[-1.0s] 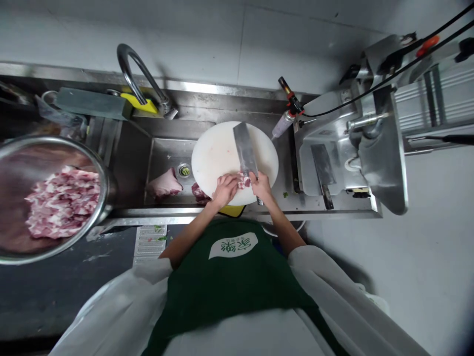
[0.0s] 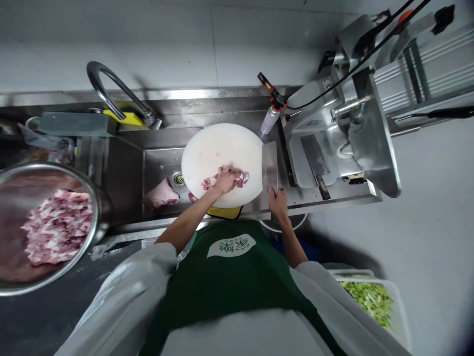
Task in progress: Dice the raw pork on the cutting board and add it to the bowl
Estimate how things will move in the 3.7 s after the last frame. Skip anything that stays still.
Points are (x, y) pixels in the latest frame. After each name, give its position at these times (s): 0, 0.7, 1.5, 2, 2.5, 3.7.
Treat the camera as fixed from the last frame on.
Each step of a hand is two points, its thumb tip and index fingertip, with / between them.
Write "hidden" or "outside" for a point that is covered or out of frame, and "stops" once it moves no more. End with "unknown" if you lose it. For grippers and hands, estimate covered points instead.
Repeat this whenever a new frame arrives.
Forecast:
steel cleaver: (270, 169) (244, 177) (230, 156) (218, 155) (236, 154) hidden
small strip of raw pork: (219, 180) (222, 167) (214, 174) (213, 175) (217, 168) (224, 171)
left hand: (238, 181)/(239, 180) (229, 164)/(226, 162) (211, 173)/(211, 174) (210, 173)/(209, 174) (221, 174)/(222, 175) (228, 175)/(219, 163)
right hand: (271, 189)/(268, 195) (254, 197)/(255, 200) (241, 171)/(241, 174) (227, 168)/(230, 171) (245, 169)/(246, 173) unknown

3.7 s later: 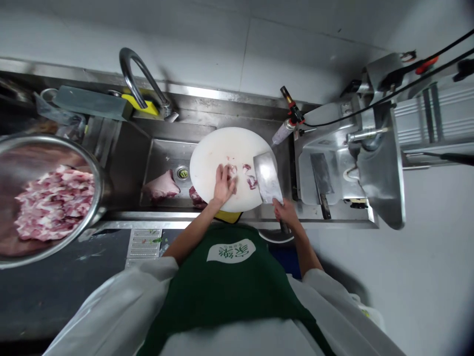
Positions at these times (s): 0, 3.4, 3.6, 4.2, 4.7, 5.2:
skin-on piece of raw pork: hidden (223, 165) (232, 179) (236, 184) (234, 173) (236, 175)
left hand: (235, 180)/(228, 167) (229, 174)/(228, 166) (234, 196)/(232, 184) (236, 179)/(230, 178) (231, 164)/(228, 165) (232, 165)/(228, 168)

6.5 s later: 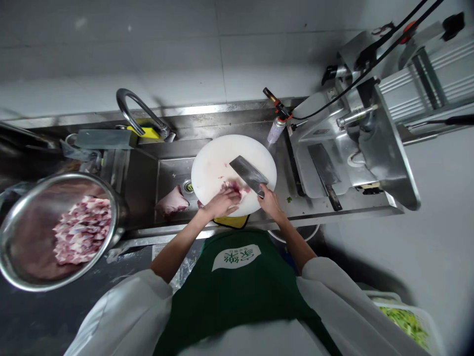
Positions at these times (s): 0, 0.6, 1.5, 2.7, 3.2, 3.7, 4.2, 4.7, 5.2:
steel cleaver: (249, 175) (242, 184) (255, 180) hidden (255, 185) (236, 167) (236, 182) (246, 160) (245, 191)
small cut bit of pork: hidden hidden hidden (260, 184) (178, 191) (64, 251) hidden hidden hidden
left hand: (239, 208)/(240, 204) (228, 198)/(229, 197) (238, 200)/(238, 198) (247, 187)/(249, 185) (189, 181)/(191, 181) (119, 226)/(106, 226) (236, 196)/(231, 183) (222, 195)/(211, 183) (235, 196)/(230, 182)
right hand: (260, 196)/(261, 184) (252, 205)/(251, 208) (261, 201)/(259, 205) unknown

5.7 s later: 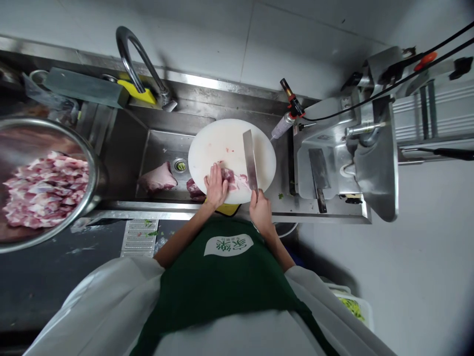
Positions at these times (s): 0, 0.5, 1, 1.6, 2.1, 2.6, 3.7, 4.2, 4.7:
steel cleaver: (250, 162) (244, 154) (248, 159) (252, 165) (232, 172) (253, 172) hidden (260, 136) (234, 171)
left hand: (227, 181)/(221, 166) (205, 177)/(191, 164) (231, 184)/(226, 169) (218, 182)/(209, 169) (230, 183)/(225, 168) (229, 183)/(225, 168) (229, 180)/(227, 166) (214, 181)/(205, 168) (232, 180)/(230, 165)

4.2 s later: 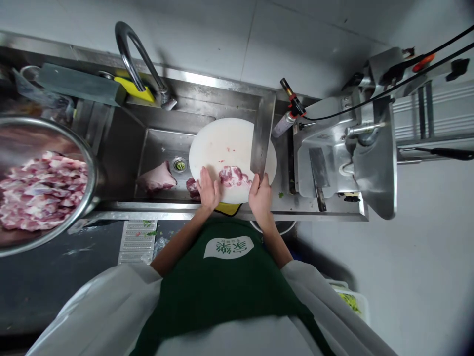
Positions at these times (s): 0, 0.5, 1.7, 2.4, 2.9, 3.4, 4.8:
steel cleaver: (262, 136) (236, 171) (249, 177) (223, 158) (230, 139) (222, 175) (217, 167)
skin-on piece of raw pork: (233, 177) (231, 180) (223, 176) (222, 179) (219, 181) (217, 183) (220, 185)
left hand: (216, 181)/(207, 168) (233, 180)/(231, 165) (228, 181)/(223, 177) (226, 179)/(226, 180) (199, 181)/(199, 181) (221, 183)/(222, 183) (222, 185)/(224, 184)
right hand: (254, 179)/(252, 177) (241, 194)/(239, 191) (252, 197)/(251, 199) (233, 181)/(233, 172) (243, 178)/(241, 176) (232, 190)/(232, 193) (227, 185)/(226, 186)

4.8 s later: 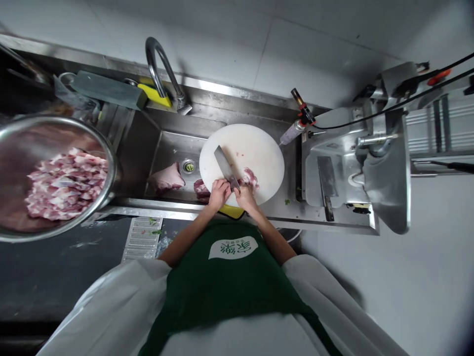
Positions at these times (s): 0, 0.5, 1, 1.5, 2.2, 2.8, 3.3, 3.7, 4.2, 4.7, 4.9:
steel cleaver: (227, 169) (227, 170) (254, 175) (282, 181) (250, 181) (228, 136) (237, 153) (215, 168) (248, 164) (230, 169) (231, 165)
skin-on piece of raw pork: (228, 187) (226, 186) (246, 176) (240, 174) (221, 160) (218, 177) (214, 181) (206, 189) (223, 185) stops
left hand: (230, 187)/(232, 186) (228, 187)/(229, 187) (240, 176)/(243, 173) (243, 167)/(240, 166) (216, 160)/(211, 165) (215, 191)/(210, 194) (210, 191)/(206, 192) (204, 188)/(201, 191) (223, 192)/(225, 186) (206, 193)/(207, 190) (202, 193)/(203, 191)

